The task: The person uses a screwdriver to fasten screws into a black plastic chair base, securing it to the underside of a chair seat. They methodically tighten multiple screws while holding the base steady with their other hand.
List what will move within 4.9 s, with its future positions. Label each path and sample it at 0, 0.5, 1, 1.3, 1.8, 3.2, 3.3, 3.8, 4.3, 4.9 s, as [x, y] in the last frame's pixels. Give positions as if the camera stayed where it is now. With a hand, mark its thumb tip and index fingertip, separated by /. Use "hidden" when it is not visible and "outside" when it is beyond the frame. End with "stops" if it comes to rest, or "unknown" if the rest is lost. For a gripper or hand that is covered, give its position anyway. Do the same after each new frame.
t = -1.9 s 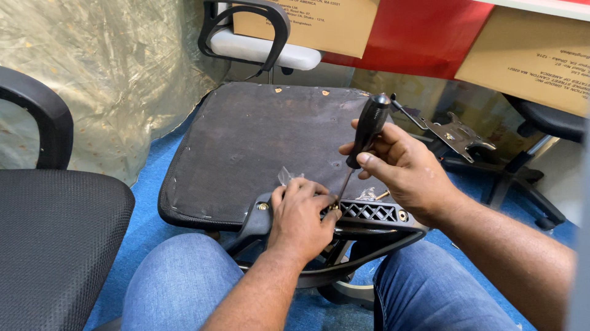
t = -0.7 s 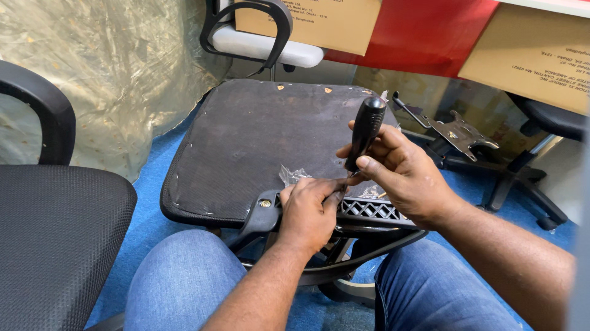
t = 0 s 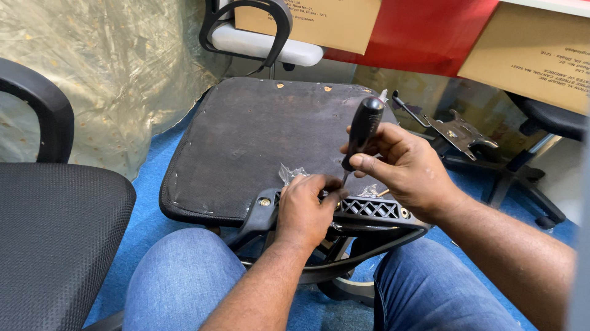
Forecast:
black-handled screwdriver: [357, 143] [342, 146] [360, 143] [357, 142] [350, 147] [375, 131] [385, 125] [406, 126] [323, 134] [281, 136]
left hand: [344, 192]/[339, 186] [351, 193]/[332, 190] [349, 191]/[339, 187] [347, 187]/[348, 180] [348, 190]/[349, 183] [342, 204]/[331, 198] [344, 201]/[334, 194] [333, 187]/[340, 171] [295, 225]/[265, 181] [275, 232]/[259, 190]
right hand: [356, 160]/[350, 129] [347, 174]/[348, 162] [351, 171]/[346, 151] [355, 166]/[344, 141] [353, 167]/[340, 143] [370, 152]/[362, 130] [378, 146]/[371, 124] [397, 142]/[394, 123] [314, 145]/[331, 94] [274, 150]/[276, 81]

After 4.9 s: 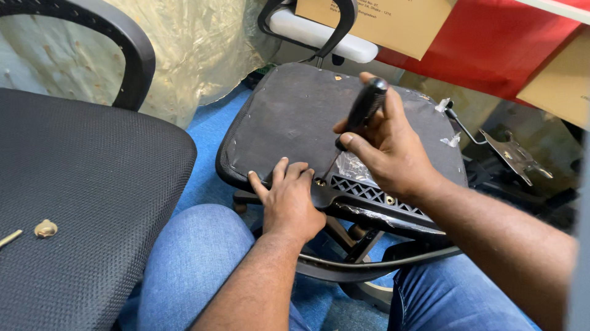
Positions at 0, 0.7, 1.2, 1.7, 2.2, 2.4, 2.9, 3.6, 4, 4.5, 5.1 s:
black-handled screwdriver: [354, 124] [348, 125] [340, 129] [341, 134] [343, 130] [341, 129] [343, 127] [344, 133] [349, 129] [345, 127] [349, 130]
left hand: [318, 218]/[308, 174] [315, 216]/[311, 176] [332, 167]/[329, 155] [337, 172]/[326, 169] [336, 169]/[328, 162] [333, 167]/[333, 159] [332, 166]/[333, 157] [336, 173]/[327, 167] [332, 170]/[333, 161] [326, 168]/[330, 158] [337, 171]/[328, 167]
right hand: [343, 137]/[364, 69] [358, 98]/[360, 72] [367, 98]/[350, 81] [351, 117]/[345, 96] [355, 114]/[356, 75] [358, 110]/[347, 79] [359, 116]/[354, 78] [338, 159]/[337, 135] [339, 154]/[336, 118] [338, 153]/[333, 124] [337, 159]/[338, 136]

